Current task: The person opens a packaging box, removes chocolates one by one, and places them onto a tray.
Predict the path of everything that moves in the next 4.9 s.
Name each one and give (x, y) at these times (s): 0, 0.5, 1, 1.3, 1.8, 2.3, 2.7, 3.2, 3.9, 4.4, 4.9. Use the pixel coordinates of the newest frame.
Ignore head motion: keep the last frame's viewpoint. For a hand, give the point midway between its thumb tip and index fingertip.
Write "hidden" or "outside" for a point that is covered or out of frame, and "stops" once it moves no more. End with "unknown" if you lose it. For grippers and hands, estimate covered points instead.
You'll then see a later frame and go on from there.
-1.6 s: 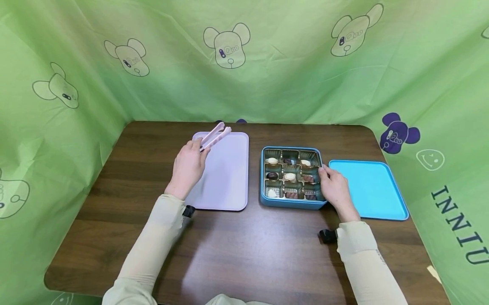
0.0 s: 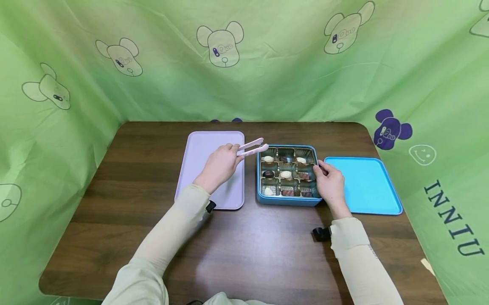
pink tongs: (250, 149) (255, 152) (257, 154) (260, 155) (263, 156) stops
left hand: (254, 152) (258, 154) (262, 156) (264, 155) (270, 155) (274, 153) (280, 155) (280, 155) (281, 158) (281, 159) (277, 156)

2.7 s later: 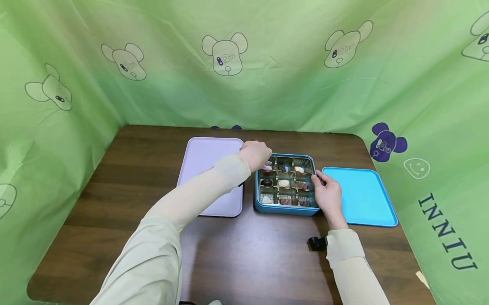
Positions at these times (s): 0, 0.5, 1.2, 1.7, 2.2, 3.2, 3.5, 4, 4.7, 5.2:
pink tongs: (266, 165) (267, 165) (267, 166) (267, 166) (265, 164) (260, 153) (262, 151) (258, 150) (246, 146) (236, 147)
white oval chocolate: (268, 169) (268, 169) (268, 169) (270, 168) (269, 167) (270, 157) (271, 155) (268, 153) (256, 149) (247, 150)
left hand: (279, 163) (279, 163) (280, 166) (280, 166) (276, 163) (263, 151) (264, 150) (260, 150) (249, 147) (239, 149)

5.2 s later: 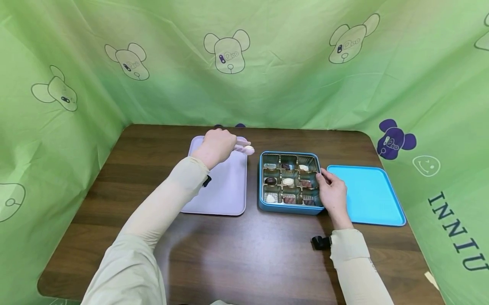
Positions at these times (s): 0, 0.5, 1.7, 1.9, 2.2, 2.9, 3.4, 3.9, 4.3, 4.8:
pink tongs: (239, 146) (230, 148) (222, 156) (222, 156) (222, 156) (221, 157) (221, 155) (230, 146) (248, 141) (258, 145)
white oval chocolate: (250, 149) (240, 151) (232, 159) stops
left hand: (242, 147) (233, 150) (225, 156) (225, 156) (225, 157) (225, 158) (228, 156) (238, 148) (253, 143) (263, 145)

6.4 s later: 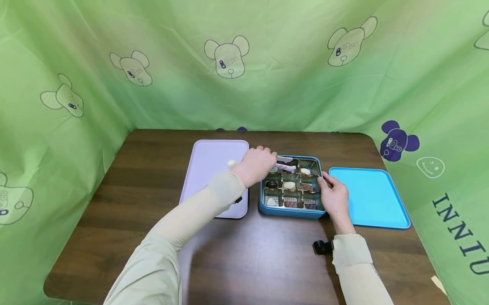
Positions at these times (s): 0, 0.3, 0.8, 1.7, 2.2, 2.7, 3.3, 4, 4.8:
pink tongs: (281, 164) (284, 165) (289, 167) (293, 169) (291, 167) (289, 166) (294, 166) (292, 168) (291, 169)
dark square chocolate: (288, 170) (288, 170) (293, 163) stops
left hand: (282, 161) (286, 164) (296, 169) (301, 171) (300, 171) (294, 169) (298, 171) (297, 168) (295, 163)

